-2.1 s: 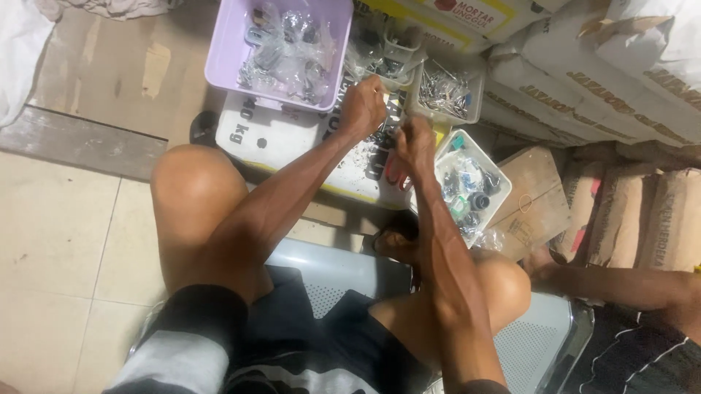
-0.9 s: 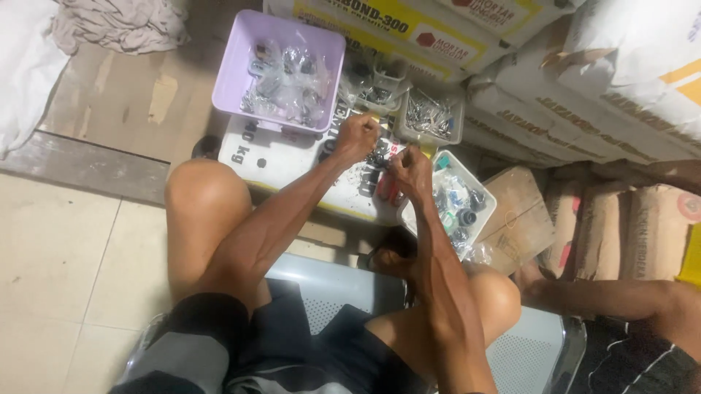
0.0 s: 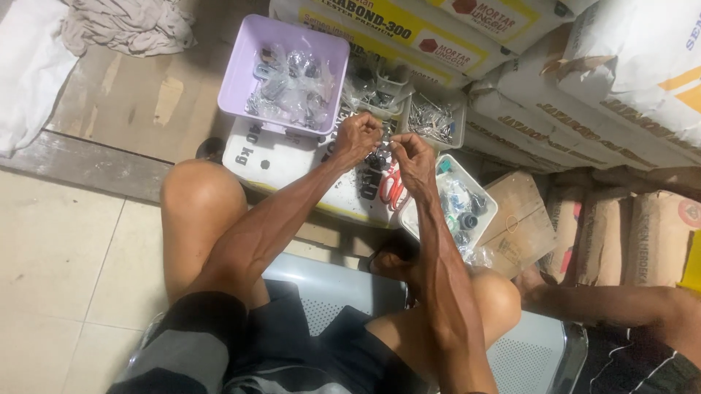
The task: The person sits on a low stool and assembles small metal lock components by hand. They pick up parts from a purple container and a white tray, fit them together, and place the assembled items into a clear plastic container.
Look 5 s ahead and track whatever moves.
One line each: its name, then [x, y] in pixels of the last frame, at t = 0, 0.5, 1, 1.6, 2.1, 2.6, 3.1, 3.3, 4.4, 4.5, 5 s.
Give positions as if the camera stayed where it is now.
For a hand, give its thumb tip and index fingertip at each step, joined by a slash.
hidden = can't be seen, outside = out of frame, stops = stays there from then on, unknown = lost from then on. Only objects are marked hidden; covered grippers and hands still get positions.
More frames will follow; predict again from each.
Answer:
small metal pin with washer: hidden hidden hidden hidden [393, 145] [394, 138] [395, 124] [396, 119] hidden hidden hidden
left hand: [379, 132]/[381, 127] [382, 142]/[388, 142] [373, 129]/[372, 134] [370, 128]/[368, 128] [380, 133]/[381, 135] [386, 133]/[388, 131] [385, 122]/[389, 118] [390, 118]/[394, 116] [341, 157]/[344, 149] [341, 152]/[343, 146] [367, 150]/[371, 153]
right hand: [393, 145]/[391, 140] [392, 157]/[394, 153] [412, 157]/[408, 153] [412, 148]/[408, 148] [395, 145]/[396, 148] [395, 145]/[395, 152] [397, 133]/[402, 122] [403, 128]/[405, 119] [397, 166]/[397, 166] [395, 166]/[394, 166] [374, 149]/[367, 143]

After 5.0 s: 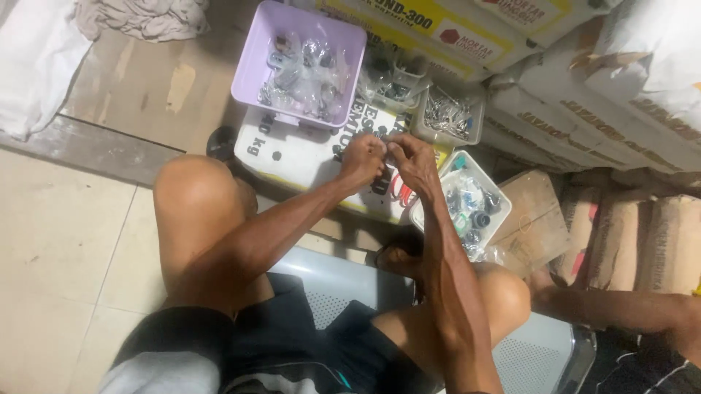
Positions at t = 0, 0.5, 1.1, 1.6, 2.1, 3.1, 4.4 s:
small metal pin with washer: [387, 148] [402, 134] [398, 135] [391, 142] [387, 147] hidden hidden
left hand: [380, 147]/[384, 151] [394, 144]/[398, 147] [398, 150]/[394, 163] [381, 148]/[375, 158] [382, 149]/[382, 148] [355, 150]/[355, 156] [392, 153]/[389, 157]
right hand: [387, 147]/[381, 141] [411, 133]/[410, 128] [402, 135]/[400, 131] [389, 145]/[390, 142] [387, 151]/[388, 149] [408, 176]/[407, 170] [403, 149]/[406, 148]

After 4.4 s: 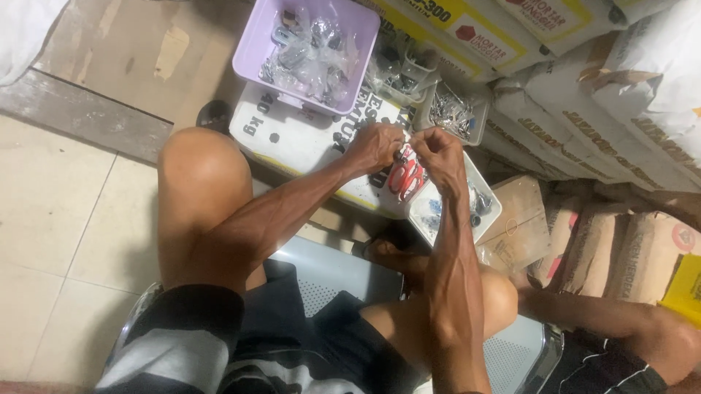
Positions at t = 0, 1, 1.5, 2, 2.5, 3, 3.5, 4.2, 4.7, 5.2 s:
small metal pin with washer: hidden hidden hidden [402, 154] [410, 141] [401, 136] hidden hidden hidden hidden
small metal pin with washer: hidden hidden hidden hidden hidden hidden hidden hidden [416, 129] [399, 138]
left hand: [397, 145]/[393, 148] [396, 142]/[394, 145] [367, 144]/[365, 149] [375, 140]/[376, 144] [397, 151]/[390, 156] [400, 137]/[393, 134] [370, 143]/[368, 142] [373, 147]/[372, 153] [397, 143]/[395, 148] [391, 149]/[390, 155]
right hand: [412, 142]/[414, 142] [403, 151]/[404, 145] [409, 165]/[409, 161] [401, 158]/[403, 160] [413, 150]/[417, 141] [406, 148]/[409, 140] [420, 149]/[422, 148] [395, 152]/[396, 147] [420, 131]/[419, 130] [401, 138]/[401, 140]

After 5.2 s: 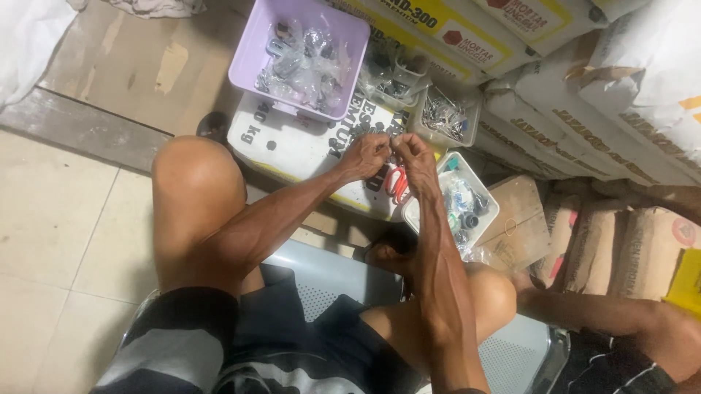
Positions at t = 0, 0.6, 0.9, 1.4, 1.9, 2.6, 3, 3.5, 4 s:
small metal pin with washer: hidden hidden hidden hidden hidden [402, 139] [395, 151] [391, 146] hidden
left hand: [385, 152]/[384, 158] [388, 144]/[386, 142] [387, 142]/[389, 143] [370, 144]/[373, 150] [365, 144]/[364, 149] [390, 151]/[388, 154] [385, 159]/[383, 162] [388, 144]/[387, 146] [363, 156]/[363, 157]
right hand: [393, 141]/[393, 143] [398, 146]/[398, 141] [386, 157]/[389, 156] [403, 156]/[406, 154] [386, 157]/[403, 141] [411, 141]/[408, 135] [388, 156]/[385, 153] [391, 154]/[394, 144] [400, 154]/[399, 149]

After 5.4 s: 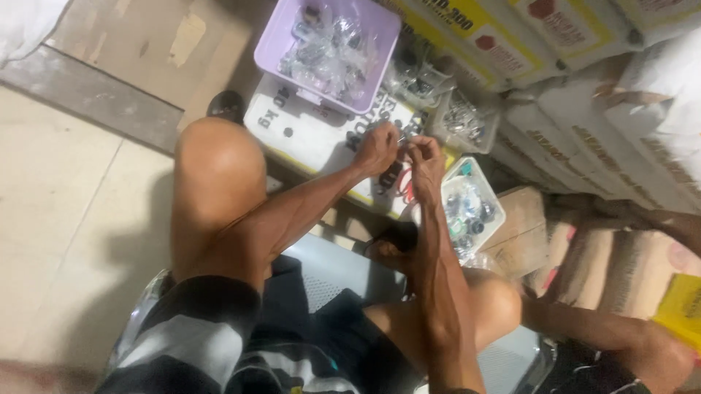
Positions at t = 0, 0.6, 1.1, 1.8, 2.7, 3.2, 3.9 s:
small metal pin with washer: hidden hidden [397, 143] [417, 137] [408, 148] hidden hidden
left hand: [397, 134]/[394, 140] [389, 124]/[392, 125] [389, 132]/[396, 130] [403, 138]/[399, 145] [405, 148]/[400, 144] [382, 142]/[383, 137] [396, 140]/[412, 128]
right hand: [404, 145]/[408, 141] [401, 160]/[404, 149] [395, 148]/[393, 152] [420, 145]/[422, 140] [410, 155]/[413, 149] [412, 161]/[417, 158] [406, 155]/[406, 153]

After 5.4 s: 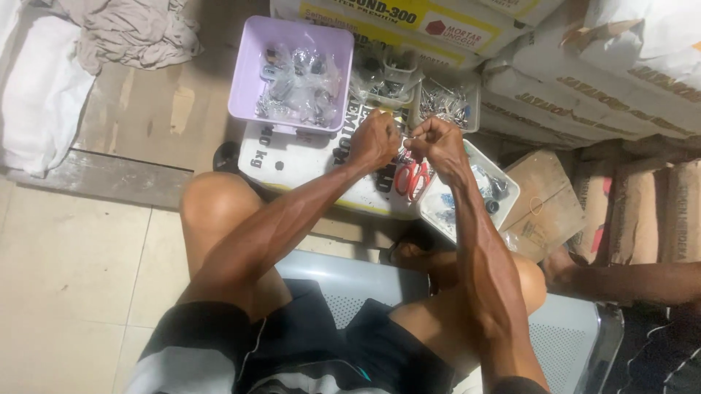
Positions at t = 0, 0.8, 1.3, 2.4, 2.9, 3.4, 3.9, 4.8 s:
small metal pin with washer: hidden hidden [394, 133] [410, 119] [401, 123] hidden hidden hidden
left hand: [395, 134]/[389, 138] [372, 148]/[370, 153] [379, 138]/[389, 122] [409, 126]/[407, 125] [405, 128]/[401, 130] [366, 142]/[366, 139] [364, 145]/[366, 149] [391, 145]/[387, 151]
right hand: [408, 142]/[413, 135] [412, 154]/[409, 150] [395, 144]/[395, 140] [416, 121]/[415, 123] [402, 126]/[406, 127] [417, 135]/[417, 135] [390, 160]/[392, 153] [401, 139]/[402, 133]

